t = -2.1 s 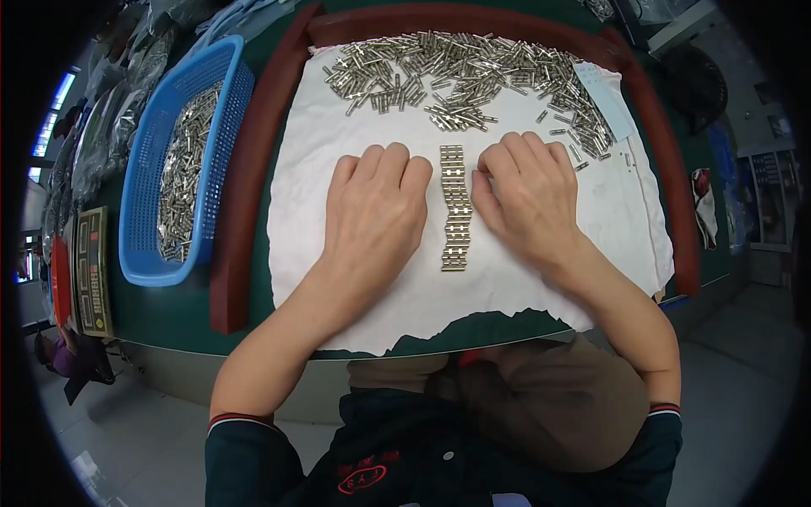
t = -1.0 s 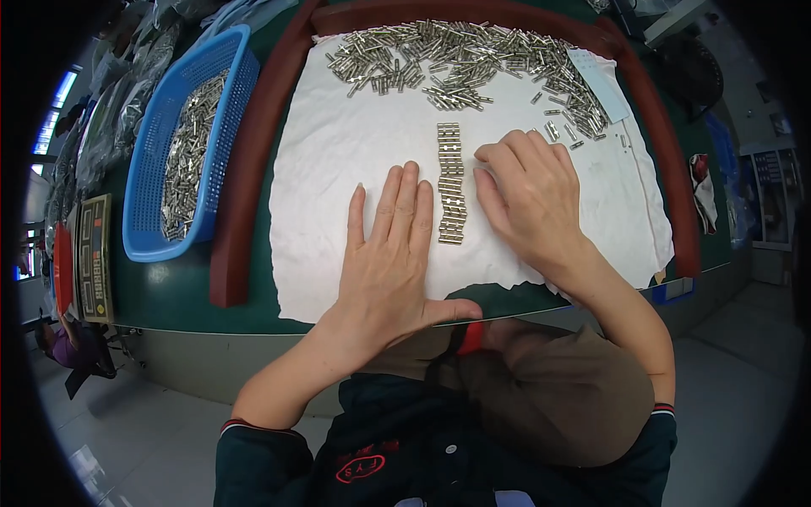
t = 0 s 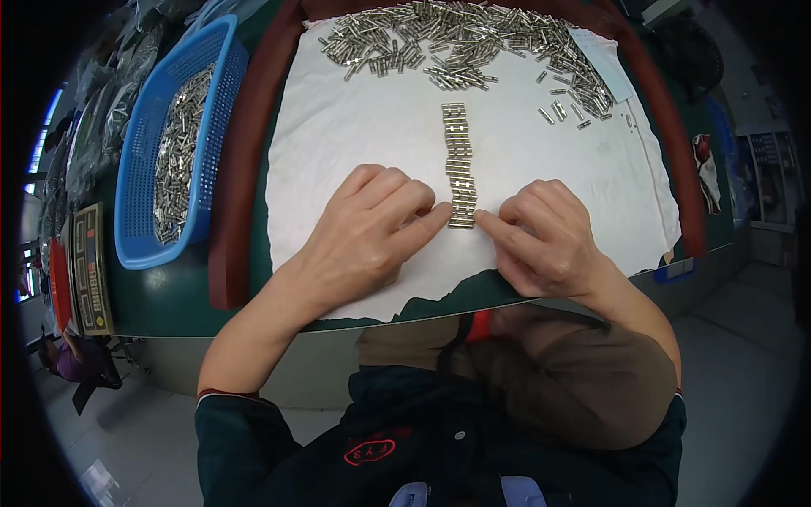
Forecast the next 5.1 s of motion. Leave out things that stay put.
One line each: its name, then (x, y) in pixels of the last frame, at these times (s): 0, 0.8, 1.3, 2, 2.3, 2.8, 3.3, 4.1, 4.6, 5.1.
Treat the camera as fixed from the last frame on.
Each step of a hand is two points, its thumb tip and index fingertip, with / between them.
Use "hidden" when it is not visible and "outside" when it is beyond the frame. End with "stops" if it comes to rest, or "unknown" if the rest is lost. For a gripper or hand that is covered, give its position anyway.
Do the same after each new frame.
left hand: (400, 232)/(446, 205) (403, 241)/(450, 223) (395, 233)/(447, 211) (393, 238)/(448, 213) (398, 227)/(448, 196) (398, 226)/(448, 200) (397, 214)/(446, 178) (387, 208)/(439, 166) (391, 211)/(439, 176) (388, 203)/(441, 157)
right hand: (503, 244)/(480, 218) (502, 253)/(471, 228) (504, 235)/(471, 207) (500, 244)/(469, 217) (506, 228)/(471, 194) (502, 228)/(469, 195) (500, 217)/(468, 175) (484, 216)/(469, 161) (487, 219)/(471, 175) (496, 193)/(471, 151)

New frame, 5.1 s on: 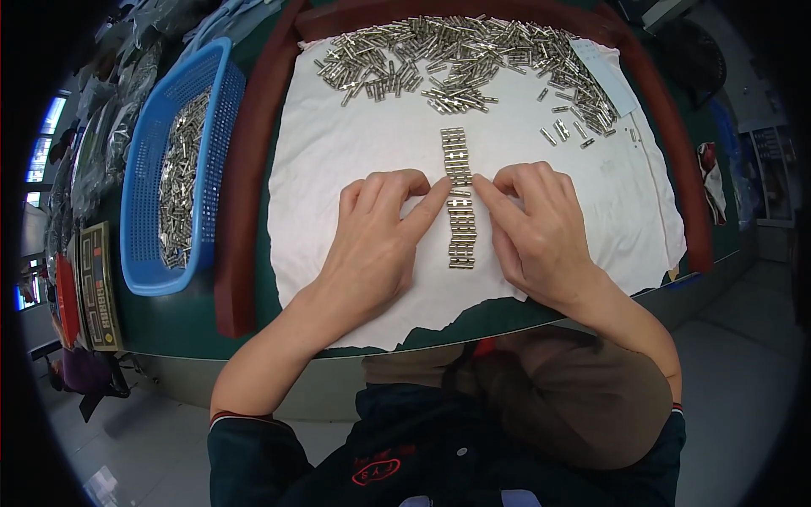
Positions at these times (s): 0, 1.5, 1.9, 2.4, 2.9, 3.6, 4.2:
left hand: (391, 230)/(444, 183) (396, 232)/(446, 179) (395, 238)/(447, 186) (402, 229)/(440, 169) (414, 221)/(438, 156) (421, 217)/(437, 163) (419, 220)/(433, 164)
right hand: (500, 218)/(474, 177) (498, 196)/(472, 178) (498, 196)/(474, 175) (499, 194)/(467, 166) (498, 186)/(468, 148) (492, 182)/(463, 141) (481, 183)/(460, 141)

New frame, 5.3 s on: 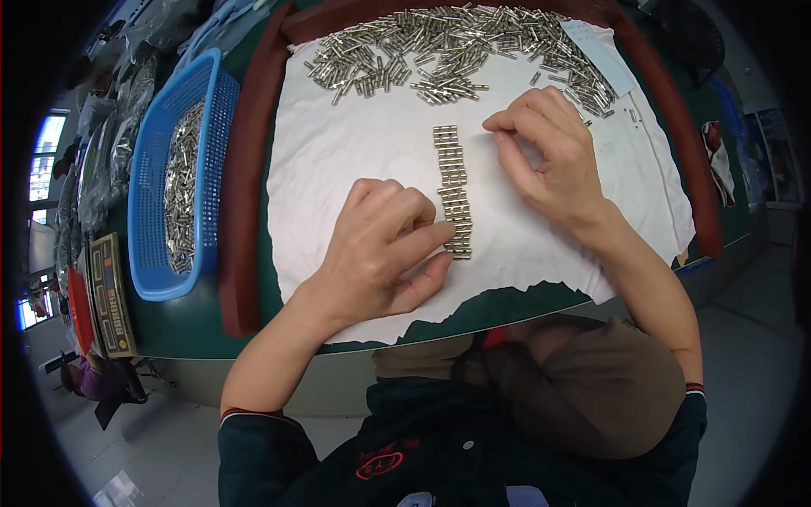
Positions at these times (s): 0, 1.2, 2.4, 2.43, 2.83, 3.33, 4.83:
long row of silver metal pins: (454, 193) (448, 191) (441, 162) stops
left hand: (424, 252)/(445, 237) (425, 257)/(437, 208) (413, 242)/(427, 227) (412, 241)/(427, 227) (409, 237)/(418, 230) (413, 232)/(419, 234) (422, 200)/(429, 156)
right hand: (500, 136)/(492, 129) (497, 133)/(491, 129) (490, 136)/(481, 131) (489, 137)/(481, 132) stops

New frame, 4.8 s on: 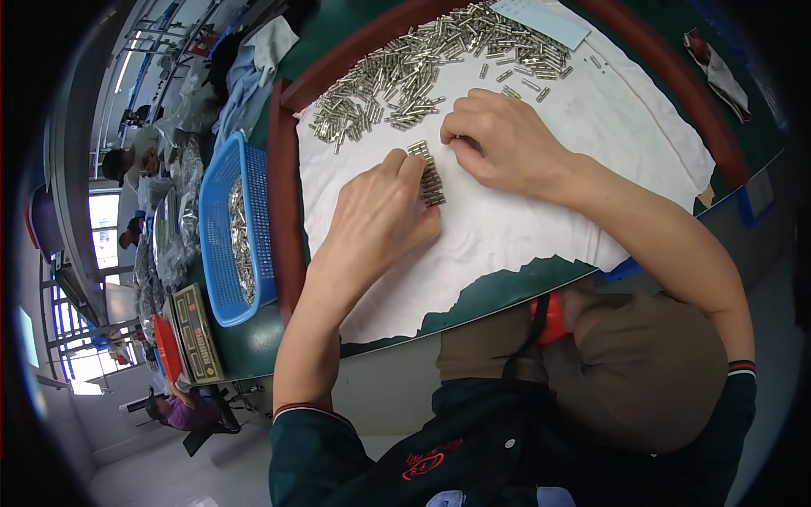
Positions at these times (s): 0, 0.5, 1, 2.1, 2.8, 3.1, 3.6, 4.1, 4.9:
long row of silver metal pins: (428, 175) (429, 173) (420, 156) (419, 155) (419, 155) (422, 156) hidden hidden hidden
left hand: (420, 211)/(415, 172) (419, 211)/(415, 176) (424, 204)/(424, 199) (205, 239)/(199, 234) (415, 195)/(418, 185) (419, 173)/(411, 153) (435, 170)/(428, 161) (436, 162)/(434, 149) (436, 156)/(431, 145)

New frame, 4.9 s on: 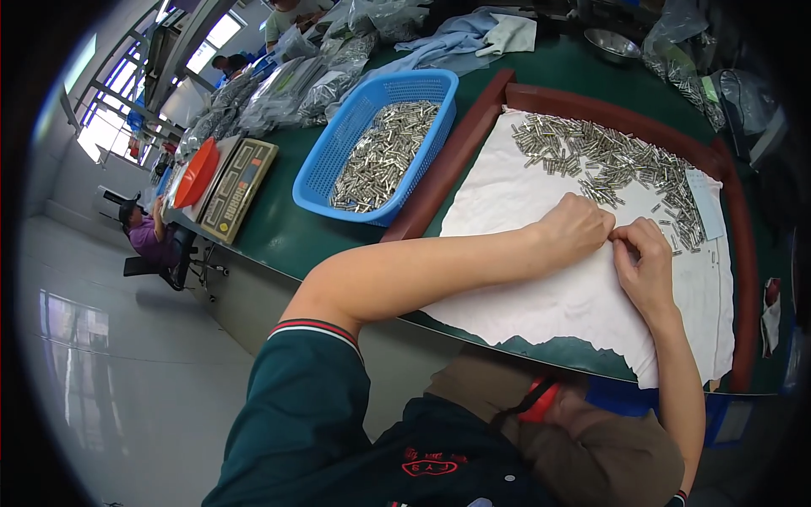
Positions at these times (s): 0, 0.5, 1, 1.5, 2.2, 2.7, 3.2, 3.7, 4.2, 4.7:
small bunch of silver metal pins: (598, 193) (598, 193) (598, 193) (598, 193) (594, 196) (592, 223) (591, 246) stops
left hand: (579, 233)/(583, 224) (494, 164)/(498, 158) (526, 260)/(550, 203) (562, 208)/(573, 191) (574, 202)/(585, 191) (576, 233)/(581, 222) (571, 256)/(575, 247) (566, 267)/(569, 250) (576, 268)/(583, 238) (573, 267)/(579, 242)
right hand: (619, 244)/(615, 241) (615, 245)/(611, 242) (561, 304)/(577, 241) (611, 218)/(615, 219) (602, 201)/(605, 201) (600, 220)/(601, 218) (601, 252)/(604, 246) (604, 257)/(609, 255) (613, 245)/(618, 242) (625, 242)/(630, 241)

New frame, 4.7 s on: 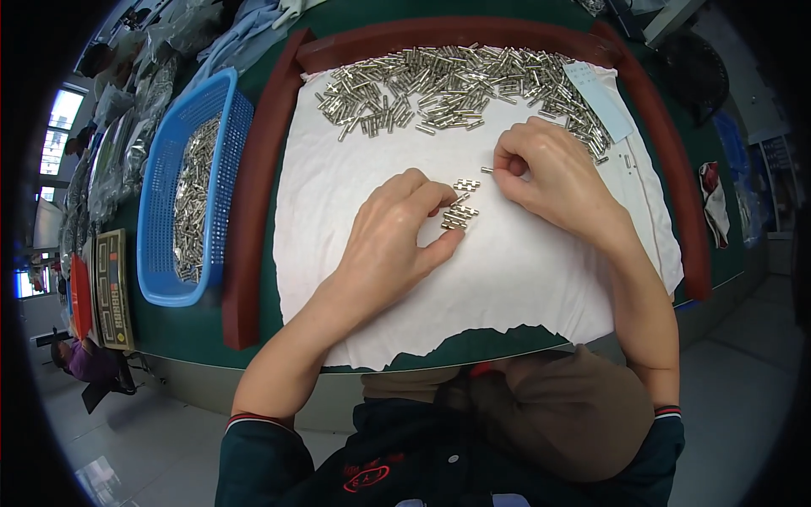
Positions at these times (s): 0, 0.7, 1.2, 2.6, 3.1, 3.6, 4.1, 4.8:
left hand: (443, 234)/(440, 201) (441, 226)/(447, 184) (432, 212)/(442, 186) (427, 193)/(451, 164) (436, 200)/(456, 178) (426, 210)/(456, 190) (401, 161)/(419, 136) (434, 159)/(428, 154)
right hand: (503, 176)/(510, 173) (484, 210)/(491, 188) (470, 214)/(464, 171) (483, 173)/(482, 165) (490, 155)/(488, 152) (454, 134)/(448, 117) (453, 143)/(459, 135) (483, 152)/(484, 151)

